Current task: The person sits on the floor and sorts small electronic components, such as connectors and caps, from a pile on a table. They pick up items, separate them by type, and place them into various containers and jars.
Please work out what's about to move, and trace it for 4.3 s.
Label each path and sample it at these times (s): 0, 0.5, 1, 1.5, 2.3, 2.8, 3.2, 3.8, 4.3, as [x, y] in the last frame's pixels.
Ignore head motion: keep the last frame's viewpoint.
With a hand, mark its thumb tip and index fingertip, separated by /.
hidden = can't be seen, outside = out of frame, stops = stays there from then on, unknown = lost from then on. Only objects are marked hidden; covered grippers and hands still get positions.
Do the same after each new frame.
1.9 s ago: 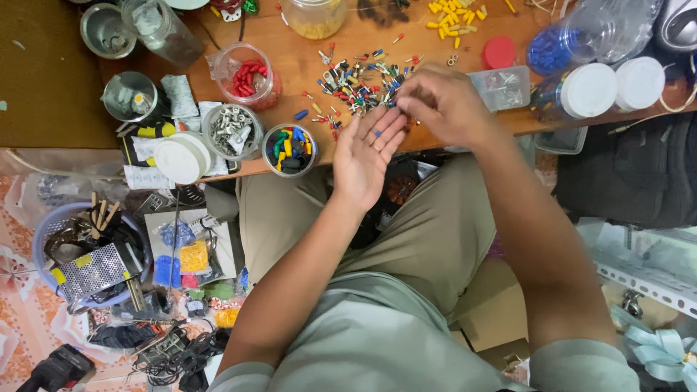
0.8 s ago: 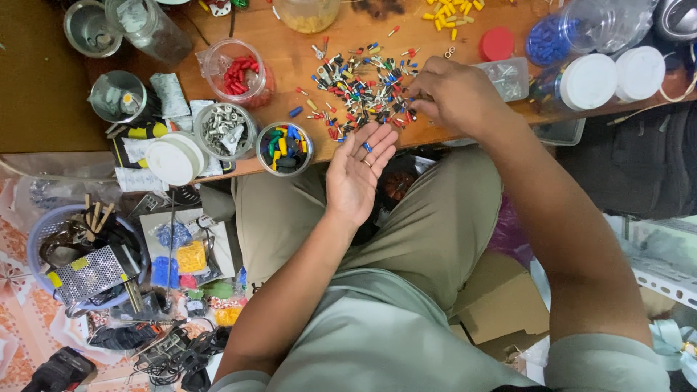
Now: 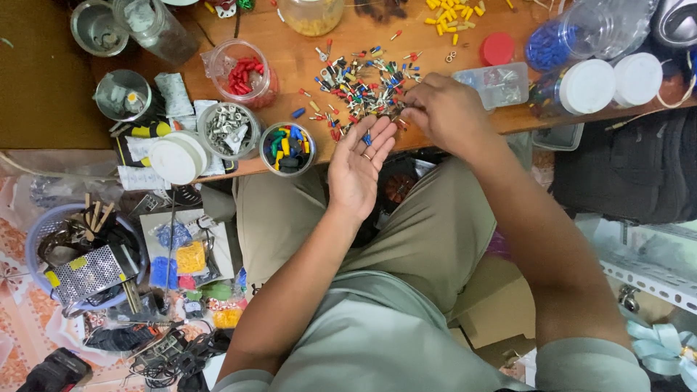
bunch of small blue connectors: [367, 139] [371, 137] [365, 142] [371, 146] [373, 148] [369, 152] [365, 151] [362, 151] [359, 152]
right hand: [407, 111]/[410, 102] [390, 119]/[384, 108] [393, 101]/[394, 95] [428, 67]/[426, 64] [405, 86]/[405, 82] [395, 79]/[401, 77] [396, 74]/[403, 80] [385, 70]/[374, 61] [381, 73]/[380, 62]

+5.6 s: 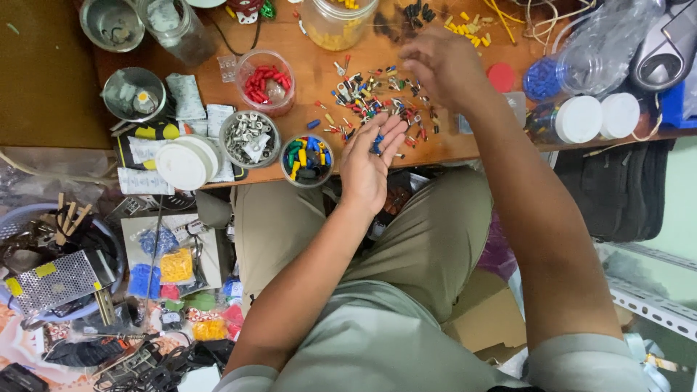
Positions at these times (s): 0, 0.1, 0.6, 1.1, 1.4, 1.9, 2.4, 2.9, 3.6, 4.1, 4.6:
bunch of small blue connectors: [377, 145] [376, 147] [380, 141] [387, 158] [387, 164] [379, 161] [379, 173] [374, 173] [369, 173] [369, 169] [372, 165]
left hand: [373, 126]/[385, 115] [372, 130]/[385, 118] [374, 125]/[388, 113] [377, 135]/[400, 136] [381, 143]/[394, 135] [368, 139]/[393, 134] [370, 151]/[397, 151] [366, 150]/[392, 149] [361, 152]/[387, 149] [359, 147]/[386, 144] [362, 145]/[388, 137]
right hand: [403, 64]/[402, 55] [397, 67]/[397, 58] [399, 99]/[401, 89] [420, 82]/[425, 76] [428, 88]/[425, 88] [379, 91]/[366, 81] [370, 88]/[363, 79] [369, 90]/[369, 82] [368, 91]/[370, 87] [383, 79]/[376, 75] [380, 81]/[379, 79]

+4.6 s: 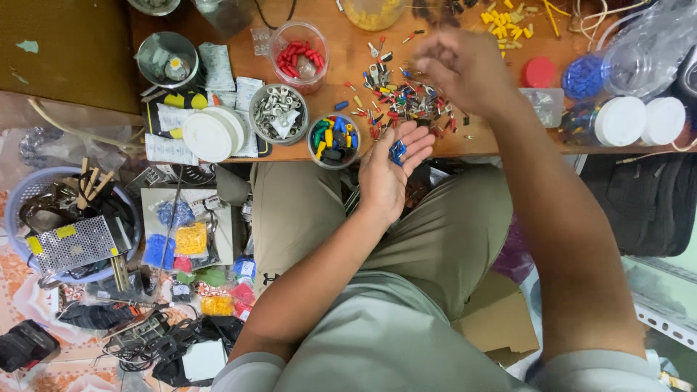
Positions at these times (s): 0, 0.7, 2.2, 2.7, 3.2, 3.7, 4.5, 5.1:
bunch of small blue connectors: [396, 152] [395, 158] [399, 157] [394, 163] [391, 162] [393, 164] [389, 179] [390, 180]
left hand: [389, 131]/[415, 125] [388, 136]/[414, 131] [385, 133]/[419, 129] [382, 140]/[415, 140] [379, 139]/[410, 138] [382, 139]/[411, 136] [379, 157]/[403, 159] [382, 156]/[407, 158]
right hand: [413, 65]/[413, 63] [412, 72]/[403, 65] [380, 84]/[380, 77] [367, 75]/[373, 70] [367, 82]/[369, 56] [388, 90]/[386, 78] [375, 86]/[381, 75] [391, 81]/[399, 72]

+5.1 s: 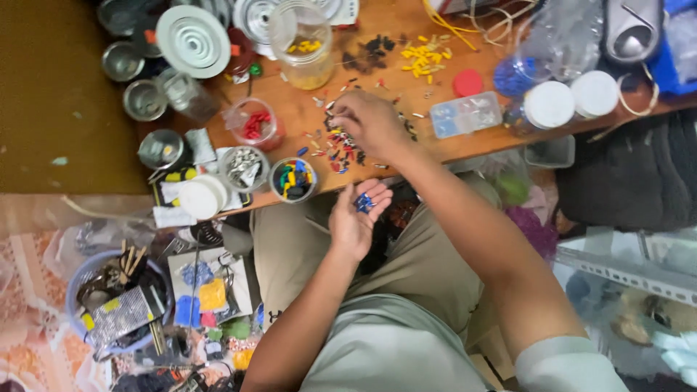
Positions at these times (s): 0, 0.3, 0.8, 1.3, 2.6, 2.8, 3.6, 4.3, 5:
bunch of small blue connectors: [364, 204] [368, 203] [367, 204] [360, 208] [346, 210] [327, 207] [338, 213] stops
left hand: [350, 184]/[375, 181] [355, 183]/[380, 183] [355, 184]/[380, 185] [350, 184]/[368, 197] [337, 187]/[352, 201] [323, 185]/[332, 202] [336, 189]/[345, 204] [327, 199]/[347, 198] [331, 195]/[351, 194]
right hand: [332, 122]/[336, 113] [327, 119]/[332, 112] [245, 162]/[233, 155] [363, 96]/[359, 91] [322, 145]/[315, 141] [315, 149]/[304, 138] [331, 153]/[334, 149] [340, 177]/[342, 166] [344, 172]/[352, 168]

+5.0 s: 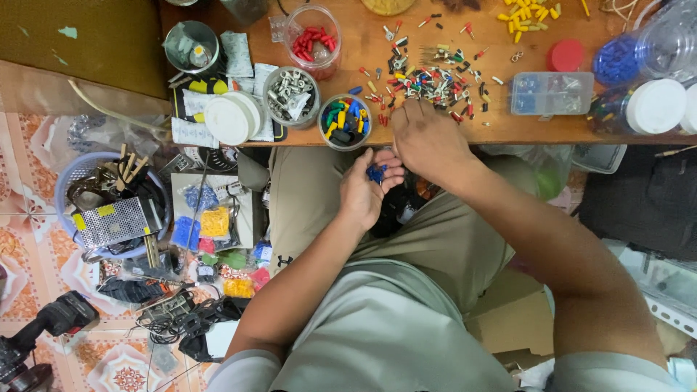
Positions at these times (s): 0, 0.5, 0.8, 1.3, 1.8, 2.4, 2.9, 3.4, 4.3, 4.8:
clear jar of multicolored connectors: [686, 115] [686, 115] [686, 115] [686, 115] [686, 115] [686, 115] [686, 115] [681, 134] [542, 221] [518, 217]
white round jar lid: [692, 109] [692, 109] [692, 109] [692, 109] [692, 109] [692, 109] [692, 109] outside [543, 220] [521, 213]
left hand: [371, 150]/[392, 154] [380, 149]/[394, 153] [382, 149]/[399, 156] [369, 156]/[390, 162] [373, 152]/[384, 165] [388, 157]/[391, 179] [518, 146]/[515, 166] [635, 163]/[633, 177] [539, 241]/[561, 195] [498, 225]/[497, 199]
right hand: [396, 129]/[406, 126] [393, 153]/[408, 148] [392, 136]/[396, 132] [384, 119]/[390, 123] [389, 116]/[397, 112] [523, 137]/[515, 130] outside [676, 138]/outside [530, 223]/[568, 230] [532, 220]/[552, 233]

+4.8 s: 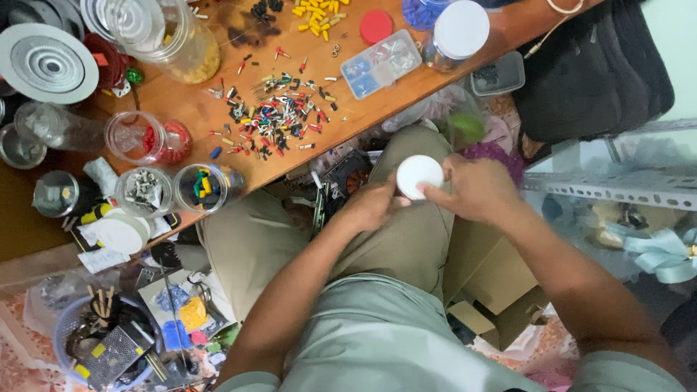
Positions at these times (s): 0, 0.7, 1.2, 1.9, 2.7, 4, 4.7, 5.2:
clear jar of multicolored connectors: [415, 183] [416, 200] [415, 202] [421, 204] [422, 200] [530, 21] stops
white round jar lid: [419, 176] [425, 199] [422, 198] [431, 201] [379, 69] [388, 71] stops
pair of small red connectors: hidden hidden hidden hidden hidden hidden [525, 134] [503, 155]
left hand: [406, 198]/[400, 173] [411, 220]/[409, 175] [410, 219]/[405, 180] [420, 222]/[417, 179] [416, 222]/[410, 179] [359, 182]/[368, 187] [353, 189]/[363, 193] [355, 188]/[365, 193]
right hand: [419, 182]/[451, 181] [436, 198]/[456, 204] [419, 225]/[430, 179] [440, 226]/[422, 174] [381, 96]/[374, 32] [647, 19]/[576, 21] [564, 132]/[535, 90] [513, 161]/[513, 108]

